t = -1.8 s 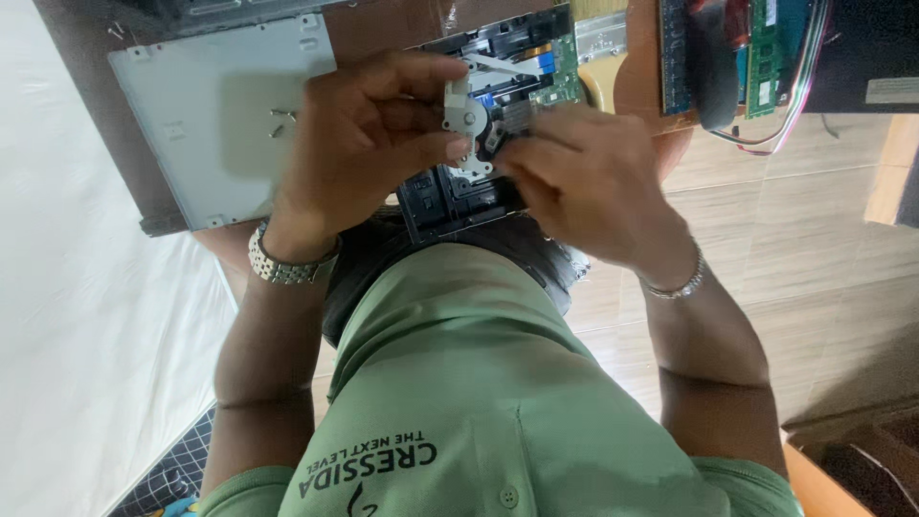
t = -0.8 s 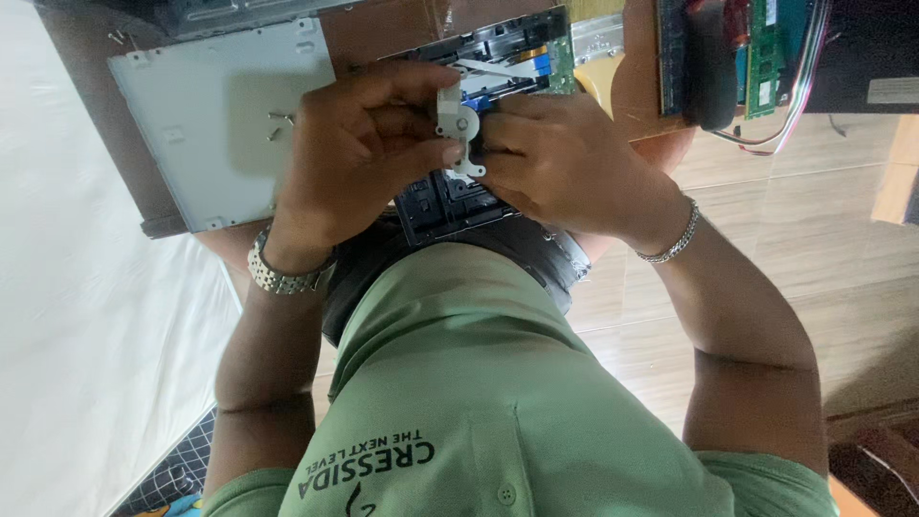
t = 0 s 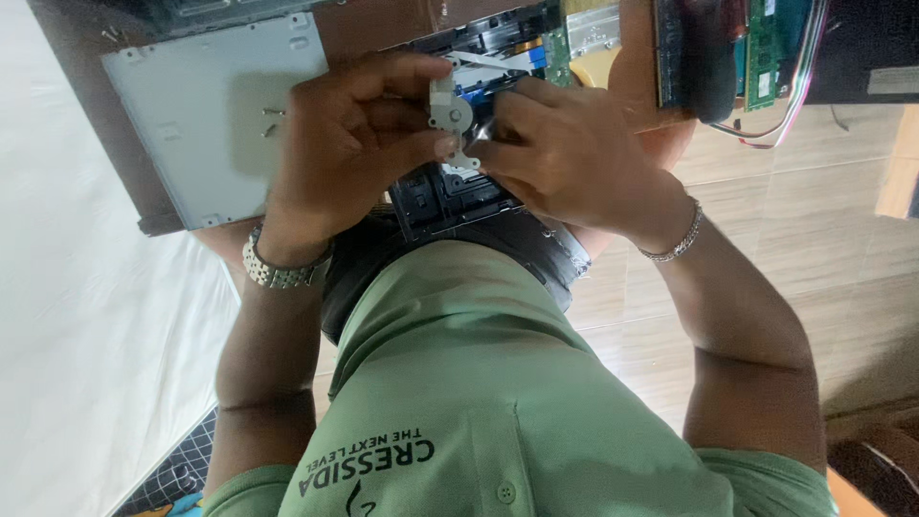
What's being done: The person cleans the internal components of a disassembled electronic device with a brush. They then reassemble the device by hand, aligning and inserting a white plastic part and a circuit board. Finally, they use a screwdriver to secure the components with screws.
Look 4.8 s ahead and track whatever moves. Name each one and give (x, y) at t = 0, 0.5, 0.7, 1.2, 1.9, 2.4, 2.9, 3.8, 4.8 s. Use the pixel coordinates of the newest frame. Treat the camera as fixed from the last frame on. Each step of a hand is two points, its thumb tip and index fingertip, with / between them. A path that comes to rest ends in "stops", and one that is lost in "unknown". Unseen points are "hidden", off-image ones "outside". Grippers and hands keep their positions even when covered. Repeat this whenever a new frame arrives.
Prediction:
white motor bracket with ribbon cable: (451, 118) (453, 122) (453, 122) (451, 121) (451, 120) (450, 125) (448, 122) (442, 108) (437, 97)
left hand: (454, 145)/(446, 69) (454, 148)/(447, 73) (455, 148)/(448, 73) (455, 146)/(447, 71) (452, 148)/(445, 74) (453, 150)/(446, 76) (449, 148)/(443, 74) (439, 140)/(439, 64) (433, 124)/(433, 46)
right hand: (475, 150)/(492, 156) (470, 148)/(520, 160) (480, 144)/(501, 156) (473, 159)/(501, 175) (486, 151)/(524, 153) (470, 160)/(495, 152) (465, 144)/(485, 145) (500, 228)/(516, 178) (518, 192)/(534, 191)

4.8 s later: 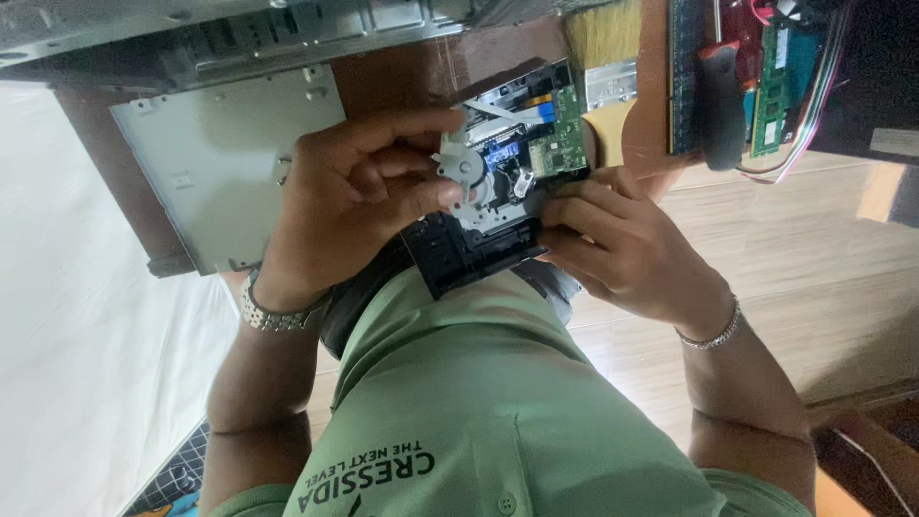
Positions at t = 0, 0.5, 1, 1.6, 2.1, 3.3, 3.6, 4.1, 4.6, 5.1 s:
white motor bracket with ribbon cable: (461, 169) (441, 153) (455, 138) (469, 116) (456, 127) (459, 121) (466, 114) (475, 79) (496, 71) (521, 71)
open black optical drive: (491, 178) (497, 182) (494, 188) (498, 187) (518, 196) (528, 199) (505, 187) (510, 180) (528, 176) (553, 179)
left hand: (457, 195)/(458, 120) (453, 191)/(443, 115) (474, 176)/(467, 105) (485, 169)/(479, 104) (480, 172)/(478, 105) (414, 257)/(497, 174) (430, 265)/(484, 180) (453, 238)/(500, 161) (474, 251)/(537, 156) (503, 258)/(548, 154)
right hand: (535, 249)/(549, 247) (489, 303)/(504, 265) (503, 223)/(556, 230) (542, 182)/(570, 207) (503, 284)/(513, 251) (541, 235)/(549, 229) (516, 190)/(529, 191) (532, 173)/(534, 176) (538, 147)/(553, 158) (559, 166)/(550, 157)

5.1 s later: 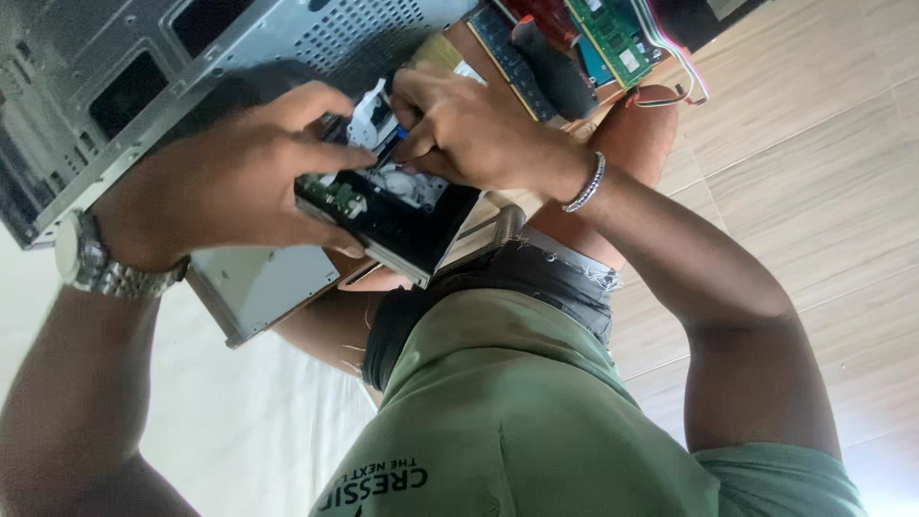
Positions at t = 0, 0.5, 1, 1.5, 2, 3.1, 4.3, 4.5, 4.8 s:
white motor bracket with ribbon cable: (368, 121) (382, 151) (388, 149) stops
left hand: (351, 248)/(365, 164) (379, 259)/(373, 182) (376, 232)/(363, 180) (361, 249)/(363, 188) (407, 284)/(360, 180) (405, 280)/(358, 183) stops
right hand: (389, 170)/(389, 167) (397, 174)/(415, 167) (393, 178)/(407, 169) (398, 172)/(423, 169) (443, 203)/(445, 194) (403, 208)/(399, 220) (407, 217)/(408, 218) (415, 217)/(412, 217) (400, 211)/(399, 214)

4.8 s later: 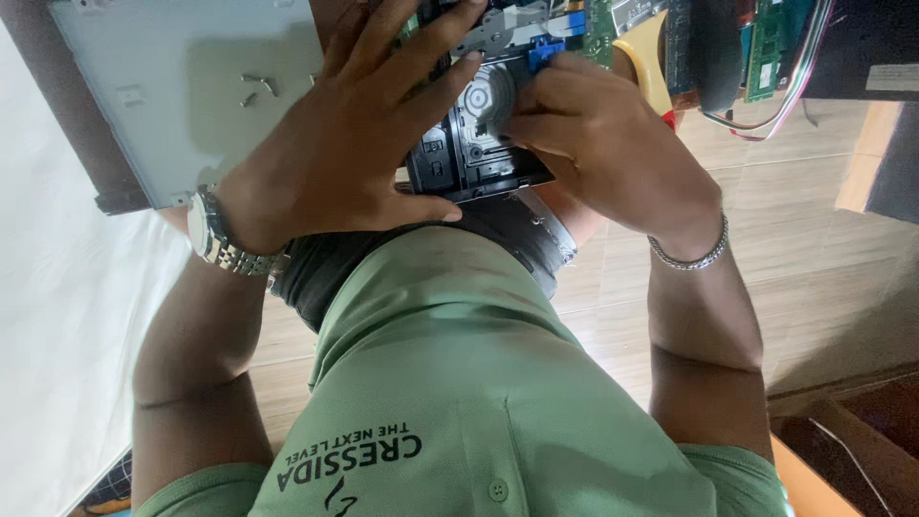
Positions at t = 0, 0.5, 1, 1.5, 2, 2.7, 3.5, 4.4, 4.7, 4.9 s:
white motor bracket with ribbon cable: (491, 27) (494, 26) (489, 46) (473, 80) (485, 121) (503, 122) (498, 101) (478, 103) stops
left hand: (459, 207)/(479, 64) (473, 168)/(475, 66) (488, 110)/(470, 56) (483, 95)/(467, 61) (498, 123)/(478, 101) (475, 123)/(462, 98) (431, 128)/(428, 106) (452, 67)/(447, 71) (457, 69)/(454, 64) (471, 81)/(463, 77)
right hand: (510, 128)/(507, 131) (541, 30)/outside (564, 21)/(562, 46) (530, 144)/outside (490, 192)/(557, 76) (498, 151)/(537, 42) (496, 146)/(493, 45) (495, 153)/(491, 73) (491, 153)/(491, 70) (494, 136)/(505, 62)

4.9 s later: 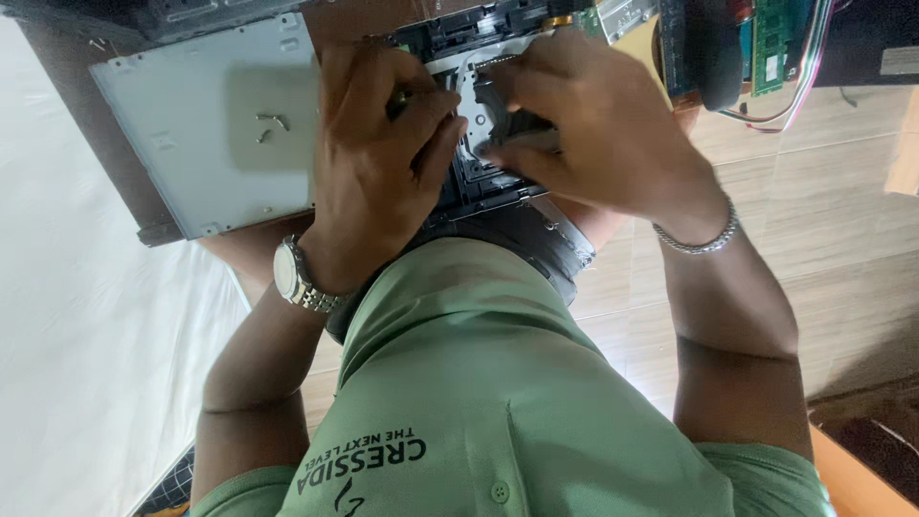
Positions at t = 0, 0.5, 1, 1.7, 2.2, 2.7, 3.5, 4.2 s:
left hand: (459, 105)/(452, 102) (477, 139)/(463, 112) (490, 149)/(475, 112) (490, 131)/(478, 113) (498, 128)/(478, 117) (496, 134)/(481, 121) (490, 141)/(479, 126) (503, 134)/(490, 118)
right hand: (491, 152)/(495, 82) (555, 123)/(570, 107) (527, 158)/(520, 154) (536, 148)/(523, 143) (542, 146)/(527, 141) (546, 152)/(528, 144) (541, 154)/(520, 143) (558, 156)/(539, 144)

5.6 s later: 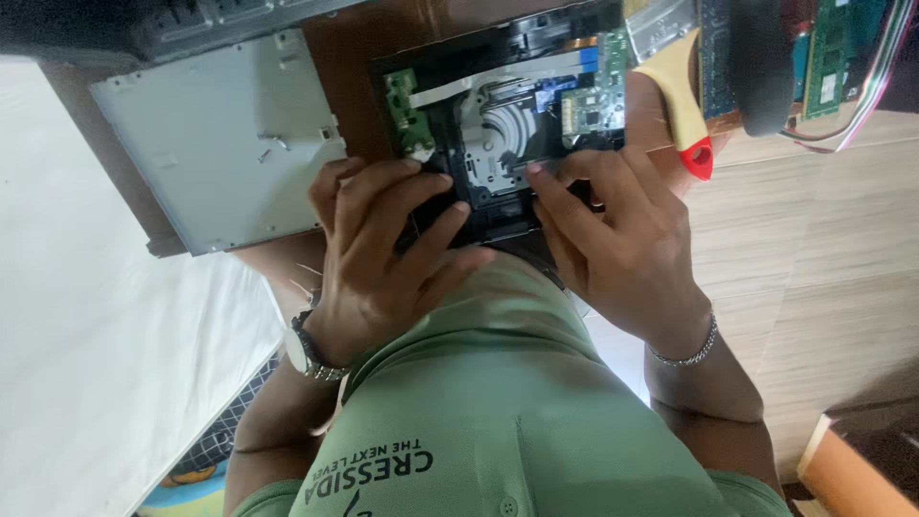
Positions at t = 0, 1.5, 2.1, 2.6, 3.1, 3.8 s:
white motor bracket with ribbon cable: (484, 146) (484, 146) (489, 147) (484, 144) (478, 134) (476, 128)
left hand: (493, 251)/(457, 218) (498, 274)/(463, 205) (521, 243)/(492, 151) (499, 239)/(494, 170) (475, 206)/(495, 174) (495, 226)/(489, 169)
right hand: (539, 197)/(531, 169) (504, 177)/(519, 128) (529, 149)/(533, 124) (518, 125)/(503, 106) (515, 135)/(491, 105) (524, 135)/(492, 101)

